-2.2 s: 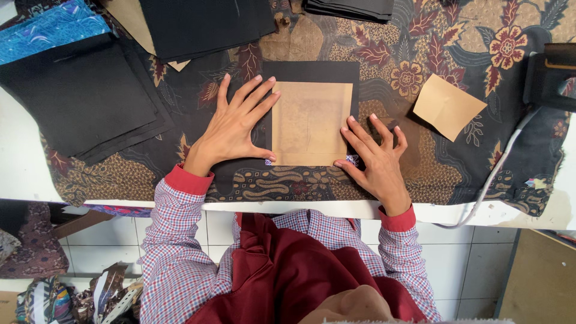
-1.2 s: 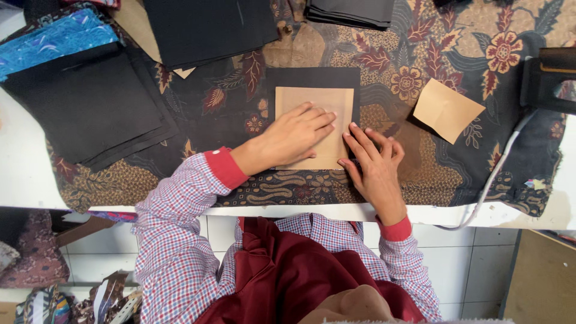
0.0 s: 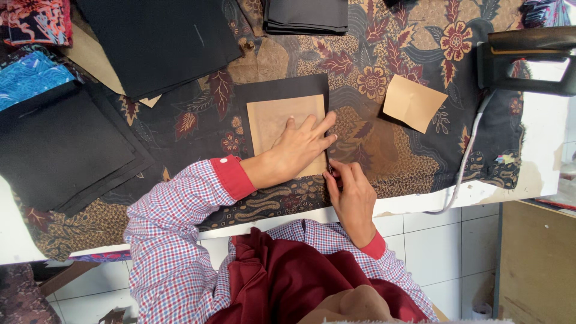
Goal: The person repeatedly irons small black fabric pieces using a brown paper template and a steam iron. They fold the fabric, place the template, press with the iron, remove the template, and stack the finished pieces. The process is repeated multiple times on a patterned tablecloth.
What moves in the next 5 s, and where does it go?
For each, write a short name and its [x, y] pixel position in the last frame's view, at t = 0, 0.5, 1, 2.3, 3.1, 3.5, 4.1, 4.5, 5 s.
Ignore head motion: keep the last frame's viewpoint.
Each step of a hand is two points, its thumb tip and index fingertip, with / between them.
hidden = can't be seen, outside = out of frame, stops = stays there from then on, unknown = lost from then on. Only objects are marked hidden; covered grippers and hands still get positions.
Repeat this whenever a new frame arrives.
steam iron with dark handle: [528, 61] [528, 61] [546, 58] [334, 162] [330, 132] [334, 142] [414, 163] [518, 40] [495, 50]
left hand: [312, 150]/[333, 132] [303, 161]/[327, 133] [301, 163]/[325, 135] [304, 163]/[315, 135] [304, 165]/[308, 130] [302, 165]/[316, 119] [299, 166]/[323, 123] stops
right hand: [327, 174]/[333, 161] [334, 179]/[341, 160] [558, 70]/[563, 68] [350, 154]/[374, 159] [346, 123]/[369, 128] [345, 132]/[368, 134] [432, 171]/[441, 158] [516, 61]/[538, 51] [408, 123]/[400, 90]

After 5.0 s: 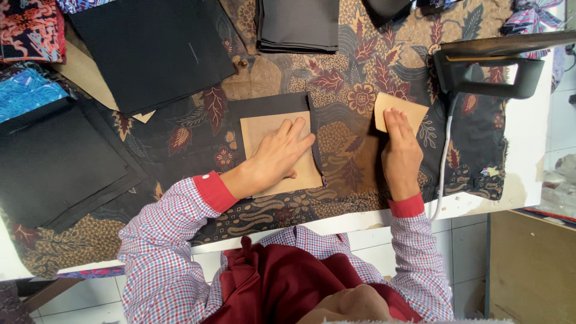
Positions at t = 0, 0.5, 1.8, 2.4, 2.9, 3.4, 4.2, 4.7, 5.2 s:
steam iron with dark handle: [491, 67] [491, 67] [491, 67] [491, 67] [491, 67] [491, 67] [428, 125] [279, 231] [269, 217]
small creased brown paper piece: [400, 114] [328, 150] [384, 90] stops
black fabric piece with purple patterned trim: [270, 105] [270, 105] [265, 108] [259, 111] [260, 110] [270, 107] [266, 108] [260, 105] [260, 108]
left hand: [290, 177]/[311, 138] [285, 167]/[312, 121] [253, 166]/[261, 147] [240, 188]/[227, 170] [245, 188]/[242, 162] [250, 182]/[252, 148] [248, 179]/[251, 145] [248, 175]/[250, 141] [245, 148]/[249, 145]
right hand: [395, 140]/[386, 109] [340, 166]/[316, 149] [264, 181]/[262, 136] [263, 181]/[249, 141] [263, 179]/[249, 140] [266, 176]/[262, 140] [461, 122]/[469, 120] [292, 221]/[310, 206] [273, 206]/[294, 200]

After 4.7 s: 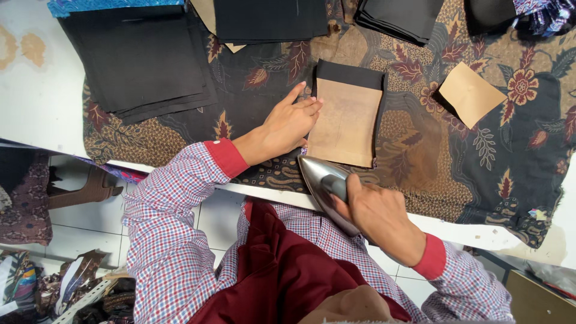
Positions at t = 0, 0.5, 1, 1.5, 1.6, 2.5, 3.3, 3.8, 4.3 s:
steam iron with dark handle: [335, 193] [327, 178] [327, 160] [328, 147] [329, 144] [329, 123] [335, 121] [574, 108] [573, 124]
left hand: [300, 146]/[315, 114] [308, 118]/[313, 117] [313, 102]/[321, 108] [323, 74]/[323, 72] [322, 74]/[325, 70] [329, 64]/[333, 59] [298, 170]/[302, 163] [301, 168]/[309, 158] [308, 166]/[315, 147]
right hand: [335, 198]/[357, 190] [322, 177]/[344, 179] [322, 150]/[341, 153] [323, 140]/[343, 143] [324, 137]/[344, 140] [327, 112]/[347, 116] [335, 94]/[360, 97] outside [445, 133]/[471, 110]

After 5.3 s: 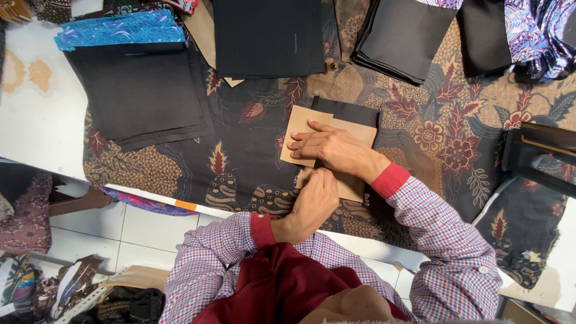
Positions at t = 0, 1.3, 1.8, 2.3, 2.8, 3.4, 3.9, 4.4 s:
small creased brown paper piece: [306, 135] [479, 95] [483, 98] stops
black fabric piece with purple patterned trim: [347, 112] [347, 112] [366, 108] [369, 107] [369, 110] [368, 114] [367, 117] [362, 120]
left hand: [324, 187]/[319, 174] [353, 150]/[354, 145] [366, 157]/[378, 148] [366, 158]/[377, 148] [363, 158]/[375, 149] [361, 160]/[372, 147] stops
right hand: [314, 161]/[294, 154] [447, 112]/[460, 87] [384, 121]/[391, 106] [386, 123]/[389, 110] [391, 130]/[395, 124] [386, 138]/[392, 123] [390, 147]/[394, 131] [525, 181]/outside

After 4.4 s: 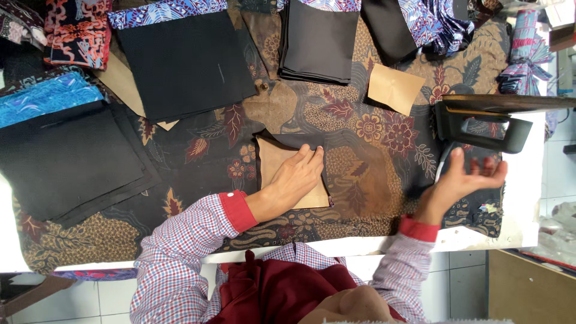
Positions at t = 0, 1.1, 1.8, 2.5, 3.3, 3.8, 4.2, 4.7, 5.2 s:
steam iron with dark handle: [486, 120] [355, 161] [354, 170] [354, 170] [354, 170] [353, 159] [311, 131] [303, 136] [319, 139]
black fabric piece with purple patterned trim: [291, 141] [294, 150] [247, 151] [243, 154] [247, 154] [261, 153] [250, 160] [251, 165] [261, 160]
left hand: [307, 173]/[315, 156] [282, 159]/[285, 155] [255, 157]/[249, 143] [257, 157]/[252, 144] [257, 158]/[253, 139] [260, 158]/[256, 152] [261, 158]/[255, 155] [242, 151]/[247, 139] [248, 152]/[260, 147]
right hand: [453, 152]/[499, 154] [338, 146]/[368, 132] [268, 156]/[271, 137] [255, 138]/[266, 134] [268, 153]/[259, 142] [341, 142]/[374, 141] [291, 137]/[318, 121] [284, 148]/[305, 128] [302, 152]/[325, 136]

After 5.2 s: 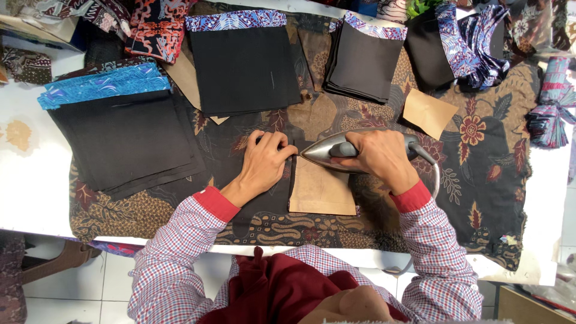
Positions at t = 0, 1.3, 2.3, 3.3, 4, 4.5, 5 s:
steam iron with dark handle: [351, 151] [508, 153] stops
large square brown paper template: [322, 185] [322, 185] [322, 185] [321, 184] [440, 150] [445, 151] [445, 151]
small creased brown paper piece: [428, 113] [402, 113] [317, 149] [435, 180] stops
black fabric piece with purple patterned trim: [306, 157] [342, 160] [342, 160] [331, 153] [326, 174] [321, 181] [337, 172]
left hand: [282, 155]/[294, 151] [282, 157]/[293, 153] [275, 153]/[287, 137] [292, 157]/[297, 147] [286, 184]/[286, 179] [282, 208]/[292, 203] [317, 171]/[317, 167]
right hand: [332, 161]/[356, 149] [408, 139]/[401, 119] [316, 163]/[305, 143] [338, 213]/[332, 196] [420, 193]/[434, 181] [352, 216]/[348, 204] [360, 204]/[361, 194]

